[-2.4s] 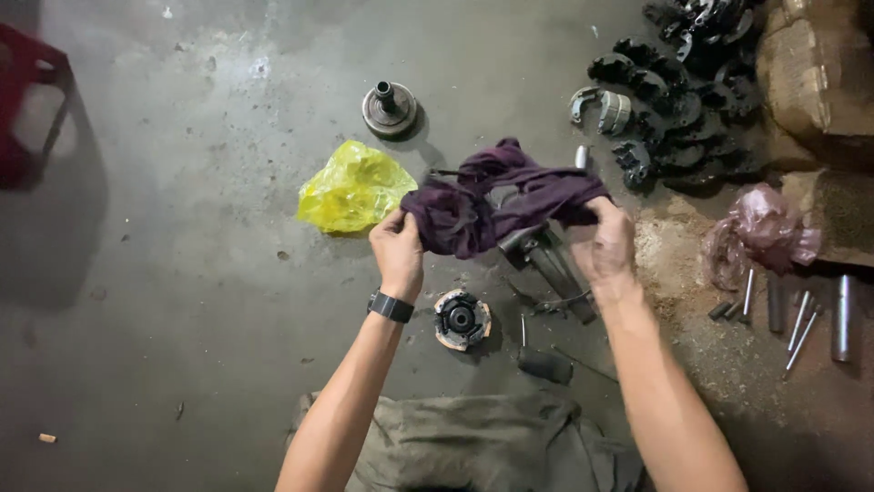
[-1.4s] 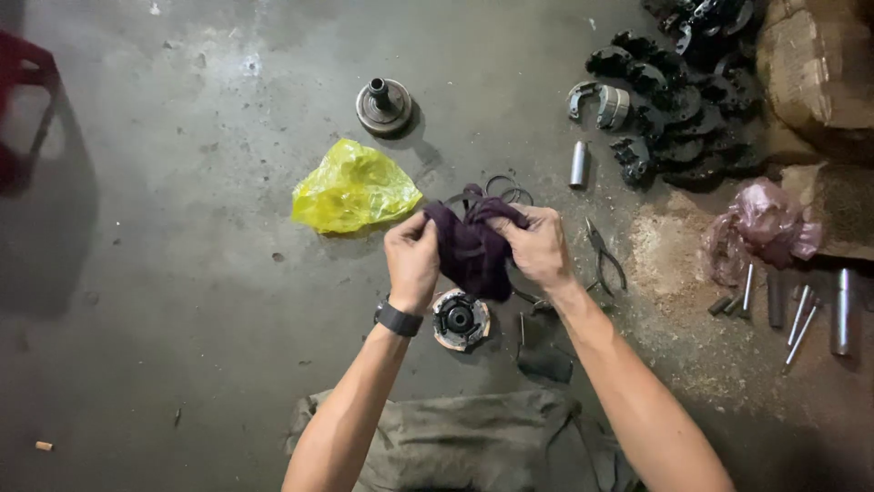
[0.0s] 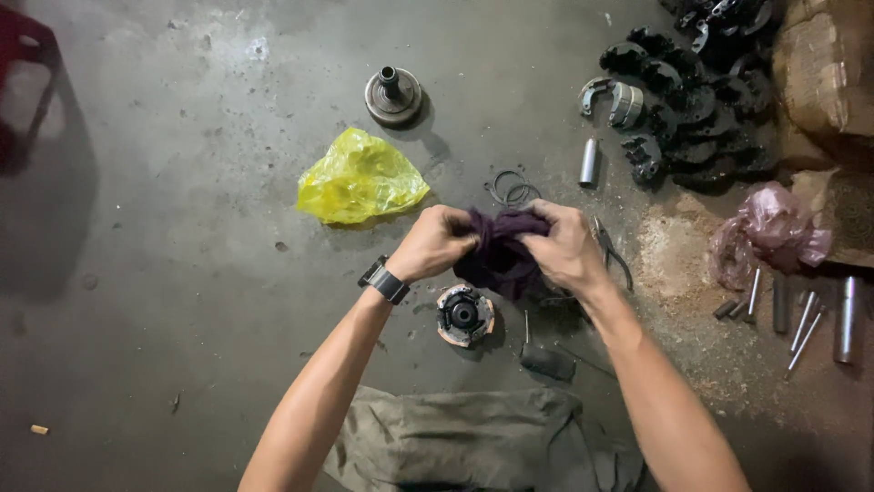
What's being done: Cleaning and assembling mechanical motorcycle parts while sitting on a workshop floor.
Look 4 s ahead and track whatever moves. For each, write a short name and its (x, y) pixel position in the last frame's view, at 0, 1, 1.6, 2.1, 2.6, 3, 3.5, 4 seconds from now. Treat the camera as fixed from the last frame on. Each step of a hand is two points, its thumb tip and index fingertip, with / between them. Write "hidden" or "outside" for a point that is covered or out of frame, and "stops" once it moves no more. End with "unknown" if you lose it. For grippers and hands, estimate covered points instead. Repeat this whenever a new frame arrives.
purple rag: (501, 251) (486, 236) (477, 238) (504, 239) (500, 230) (502, 235) (491, 224) (497, 234)
wide metal ring plate with tabs: hidden (485, 217) (481, 193) (501, 248) (503, 230) (505, 218) (500, 216) (504, 199)
left hand: (479, 237)/(479, 238) (449, 217)/(450, 228) (441, 210)/(447, 219) (484, 222)/(486, 221) (474, 212)/(482, 214) (468, 222)/(473, 225) (456, 225)/(461, 232) (450, 222)/(454, 232)
right hand: (524, 236)/(508, 226) (520, 223)/(513, 205) (518, 231)/(511, 222) (527, 215)/(514, 205) (539, 207)/(532, 210) (534, 208)/(530, 194) (528, 214)/(515, 202) (539, 209)/(532, 202)

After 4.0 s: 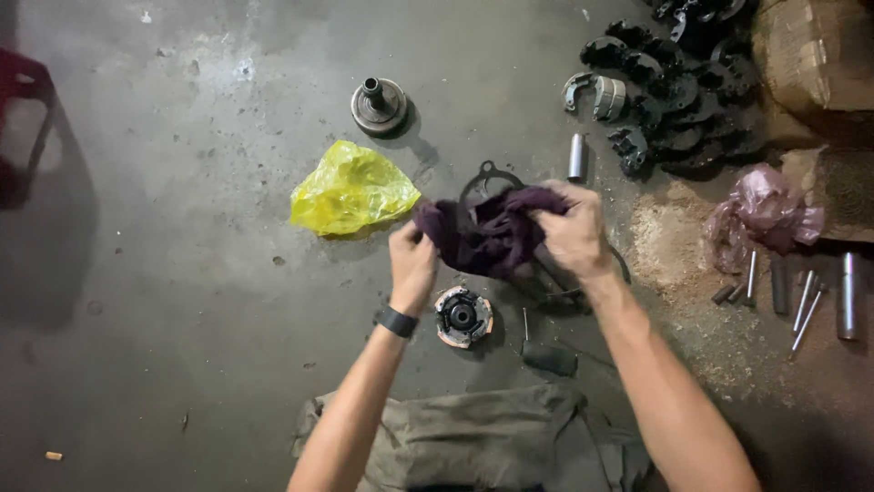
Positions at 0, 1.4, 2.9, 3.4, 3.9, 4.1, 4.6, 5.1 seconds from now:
purple rag: (486, 234) (414, 213) hidden hidden hidden hidden hidden hidden
wide metal ring plate with tabs: (490, 198) (500, 208) (492, 206) (513, 208) hidden hidden hidden hidden
left hand: (439, 224)/(444, 234) (414, 220)/(405, 202) (435, 366)/(437, 304) (447, 352)/(442, 304) (452, 348)/(443, 302) stops
right hand: (525, 206)/(517, 199) (516, 214)/(527, 212) (508, 204)/(518, 195) (522, 204)/(539, 193) (486, 199)/(482, 177) (479, 191)/(470, 181) (487, 187)/(479, 183) (479, 190)/(476, 178)

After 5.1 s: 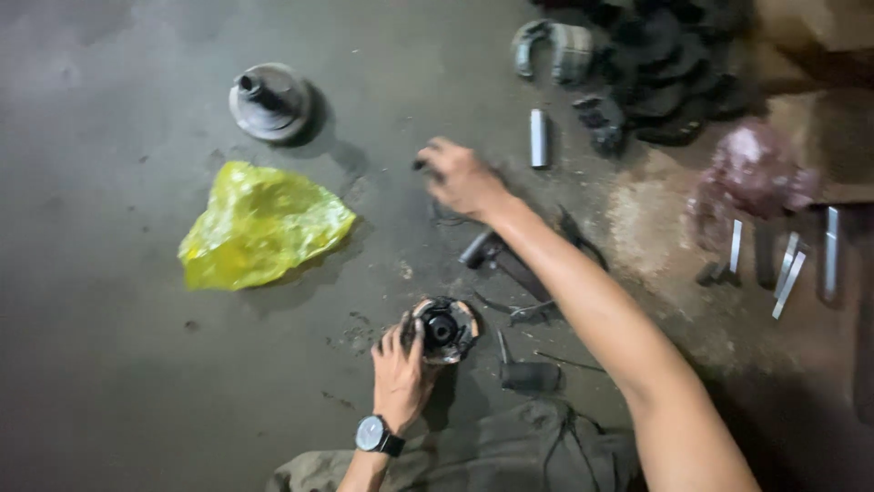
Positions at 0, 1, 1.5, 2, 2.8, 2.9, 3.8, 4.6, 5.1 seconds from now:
wide metal ring plate with tabs: hidden (498, 198) (424, 346) (430, 328) (437, 318) (435, 317) (434, 318) (433, 311) (433, 311)
curved-handle metal pliers: (519, 312) (519, 312) (519, 312) (519, 312) (519, 312) (519, 312) (519, 312) (519, 312) (661, 406)
left hand: (434, 369)/(416, 322) (413, 360)/(393, 325) (399, 337)/(420, 338) (402, 341)/(415, 333) (416, 330)/(397, 333) (411, 332)/(395, 335) (407, 335)/(397, 338) (414, 336)/(399, 332) (400, 330)/(390, 327)
right hand: (429, 181)/(422, 165) (505, 221)/(502, 211) (464, 358)/(449, 346) (493, 323)/(490, 313) (464, 323)/(467, 323) (464, 323)/(468, 323) (458, 333)/(462, 330) (559, 328)/(554, 307) (698, 375)/(655, 361)

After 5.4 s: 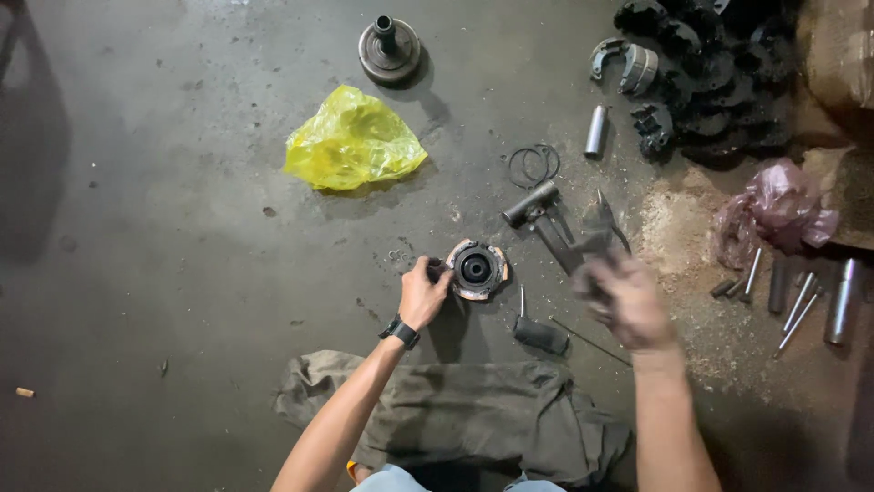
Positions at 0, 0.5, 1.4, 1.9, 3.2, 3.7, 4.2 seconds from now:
thin dark ring washer: (541, 161) (541, 161) (541, 161) (541, 161) (544, 252) (479, 266) (477, 265)
curved-handle metal pliers: (591, 267) (526, 255) (519, 255) (553, 267) stops
left hand: (448, 270)/(437, 267) (455, 276)/(437, 271) (459, 276)/(444, 272) (478, 294)/(457, 235) (451, 264)/(443, 251) (461, 273)/(443, 260) (460, 272)/(443, 262)
right hand: (601, 262)/(585, 257) (518, 258)/(520, 245) (506, 247)/(504, 244) (544, 219)/(560, 213) (540, 245)/(540, 232) (500, 263)/(513, 253) (499, 266)/(512, 257)

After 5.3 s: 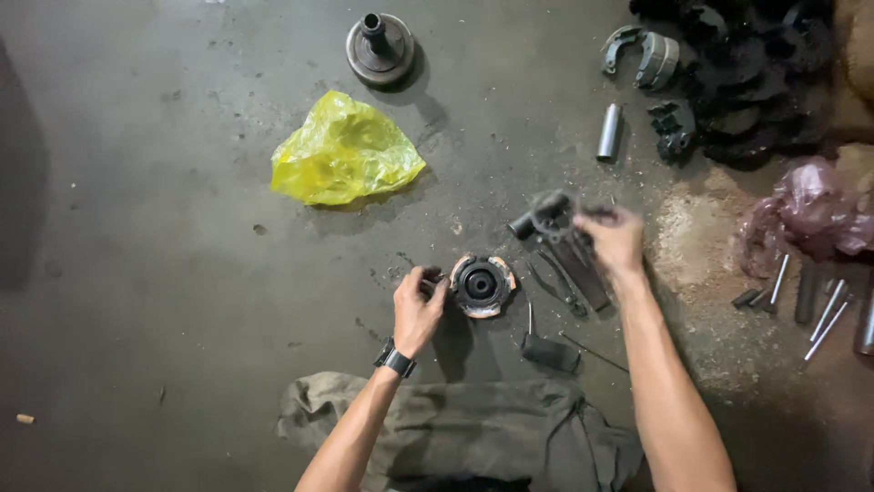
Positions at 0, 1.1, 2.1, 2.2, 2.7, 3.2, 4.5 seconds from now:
narrow metal ring with tabs: (553, 216) (480, 301) (485, 283) stops
curved-handle metal pliers: (557, 284) (557, 284) (557, 284) (557, 284) (559, 279) (536, 323) (644, 250)
left hand: (445, 281)/(435, 273) (449, 300)/(436, 303) (447, 295)/(435, 306) (445, 293)/(434, 309) (444, 289)/(436, 304) (510, 288)/(501, 273) (397, 283)/(401, 266)
right hand: (581, 216)/(587, 207) (503, 297)/(502, 293) (589, 239)/(598, 240) (613, 239)/(617, 240) (574, 300)/(581, 295) (522, 295)/(516, 293) (632, 236)/(615, 239)

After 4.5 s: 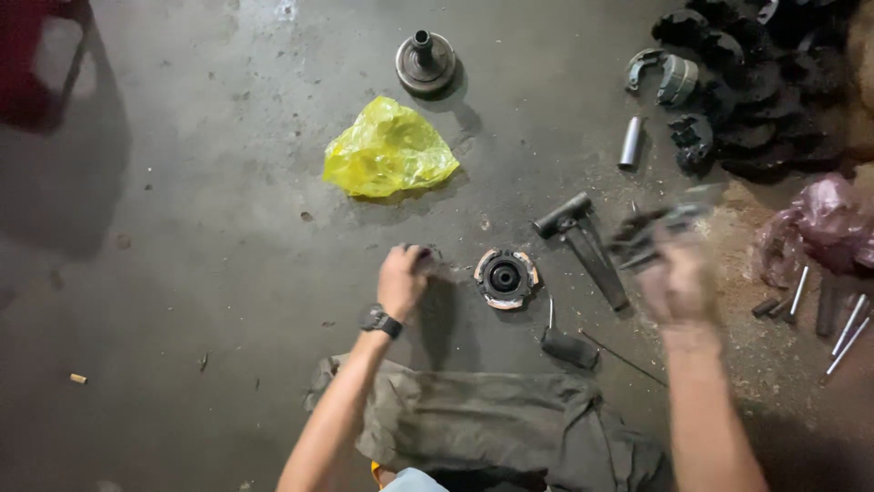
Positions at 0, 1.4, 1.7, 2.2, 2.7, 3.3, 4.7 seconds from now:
narrow metal ring with tabs: (505, 277) (505, 277) (505, 277) (505, 277) (498, 257) (504, 253) (508, 255)
centrifugal clutch assembly: (505, 279) (505, 279) (505, 279) (505, 279) (498, 258) (504, 254) (510, 254)
curved-handle metal pliers: (653, 232) (514, 264) (511, 264) (586, 276) (539, 254) (521, 309) (519, 306)
left hand: (424, 269)/(429, 253) (494, 253)/(488, 238) (497, 256)/(491, 246) (460, 243)/(462, 234) (488, 268)/(480, 274) (498, 267)/(498, 268) (487, 245)/(489, 237)
right hand: (644, 225)/(628, 228) (513, 267)/(517, 283) (514, 268)/(516, 284) (571, 280)/(566, 288) (536, 258)/(534, 268) (518, 320)/(521, 340) (516, 313)/(525, 313)

